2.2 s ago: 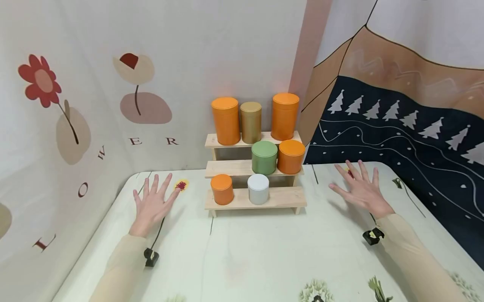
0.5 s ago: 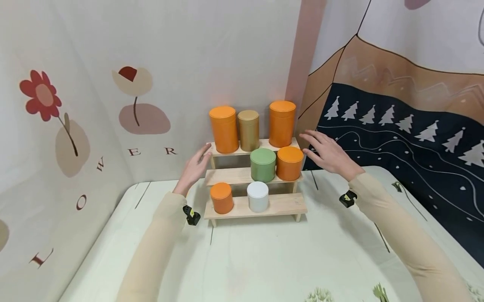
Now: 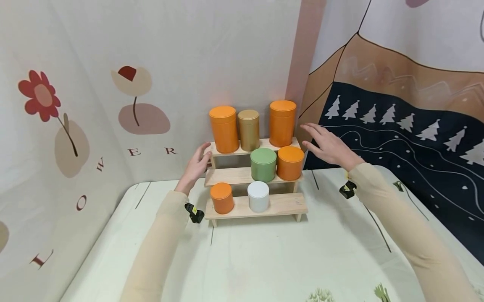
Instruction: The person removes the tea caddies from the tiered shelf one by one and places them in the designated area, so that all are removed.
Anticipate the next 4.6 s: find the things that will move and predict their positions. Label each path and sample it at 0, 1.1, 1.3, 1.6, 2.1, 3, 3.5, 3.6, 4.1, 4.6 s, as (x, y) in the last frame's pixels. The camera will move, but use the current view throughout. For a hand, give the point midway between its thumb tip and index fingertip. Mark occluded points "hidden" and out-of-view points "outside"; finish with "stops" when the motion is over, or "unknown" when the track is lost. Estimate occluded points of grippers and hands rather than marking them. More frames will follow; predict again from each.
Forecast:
tall orange tea caddy: (281, 124) (281, 124) (281, 124) (282, 123) (284, 123) (296, 122) (308, 123) (311, 124) (318, 127) (323, 134)
right hand: (297, 134) (282, 108) (281, 106) (281, 107) (282, 107) (297, 105) (309, 107) (312, 108) (320, 111) (325, 120)

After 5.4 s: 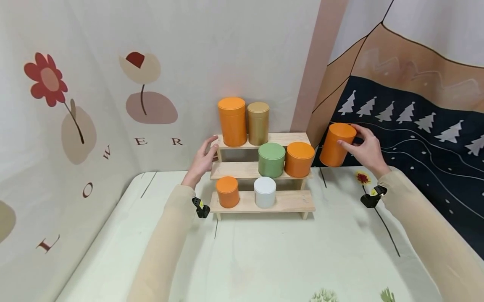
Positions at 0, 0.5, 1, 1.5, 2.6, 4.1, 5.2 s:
tall orange tea caddy: (337, 145) (333, 153) (328, 161) (326, 164) stops
right hand: (341, 132) (336, 141) (331, 148) (328, 153) (331, 151) (317, 137) (286, 131)

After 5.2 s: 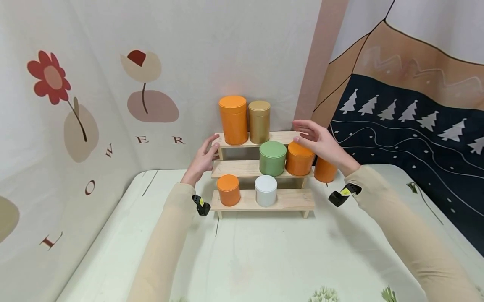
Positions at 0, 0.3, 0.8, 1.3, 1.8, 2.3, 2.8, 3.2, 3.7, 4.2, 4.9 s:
gold tea caddy: (259, 122) (259, 122) (259, 122) (259, 122) (259, 123) (265, 123) (288, 119) (299, 118) (313, 117) (326, 119) (342, 124)
right hand: (287, 130) (279, 127) (268, 118) (261, 112) (256, 108) (263, 108) (286, 105) (300, 104) (316, 103) (330, 105) (347, 111)

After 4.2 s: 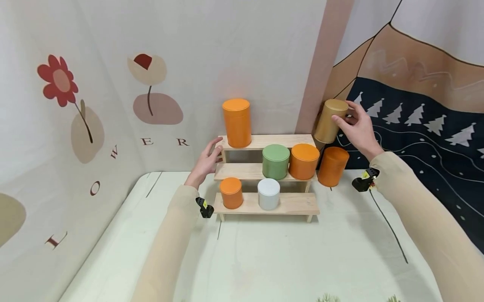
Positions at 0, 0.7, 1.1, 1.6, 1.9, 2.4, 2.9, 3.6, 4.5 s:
gold tea caddy: (330, 122) (346, 127) (350, 130) (361, 135) (365, 136) (366, 140) (362, 150) (358, 164) (354, 171)
right hand: (334, 107) (351, 114) (354, 118) (365, 122) (370, 124) (372, 129) (366, 141) (363, 154) (357, 160)

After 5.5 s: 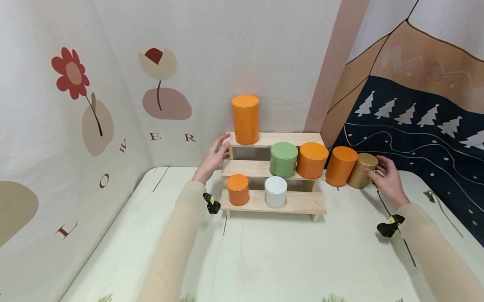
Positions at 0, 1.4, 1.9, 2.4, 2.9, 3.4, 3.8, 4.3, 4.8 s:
right hand: (368, 161) (363, 140) (350, 134) (338, 132) (324, 129) (308, 126) (299, 122) (284, 120) (268, 117)

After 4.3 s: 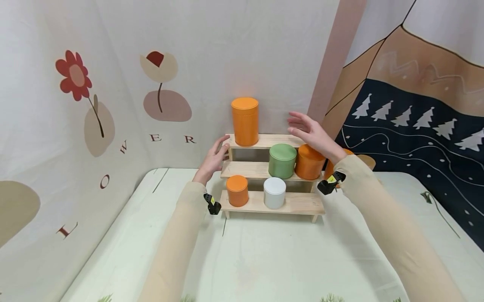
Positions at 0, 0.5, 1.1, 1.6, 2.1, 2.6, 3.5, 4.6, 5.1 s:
tall orange tea caddy: (245, 122) (245, 122) (245, 122) (245, 122) (245, 123) (247, 121) (277, 120) (308, 118) (325, 120)
right hand: (283, 121) (267, 118) (253, 113) (245, 111) (241, 111) (244, 110) (275, 107) (309, 105) (329, 107)

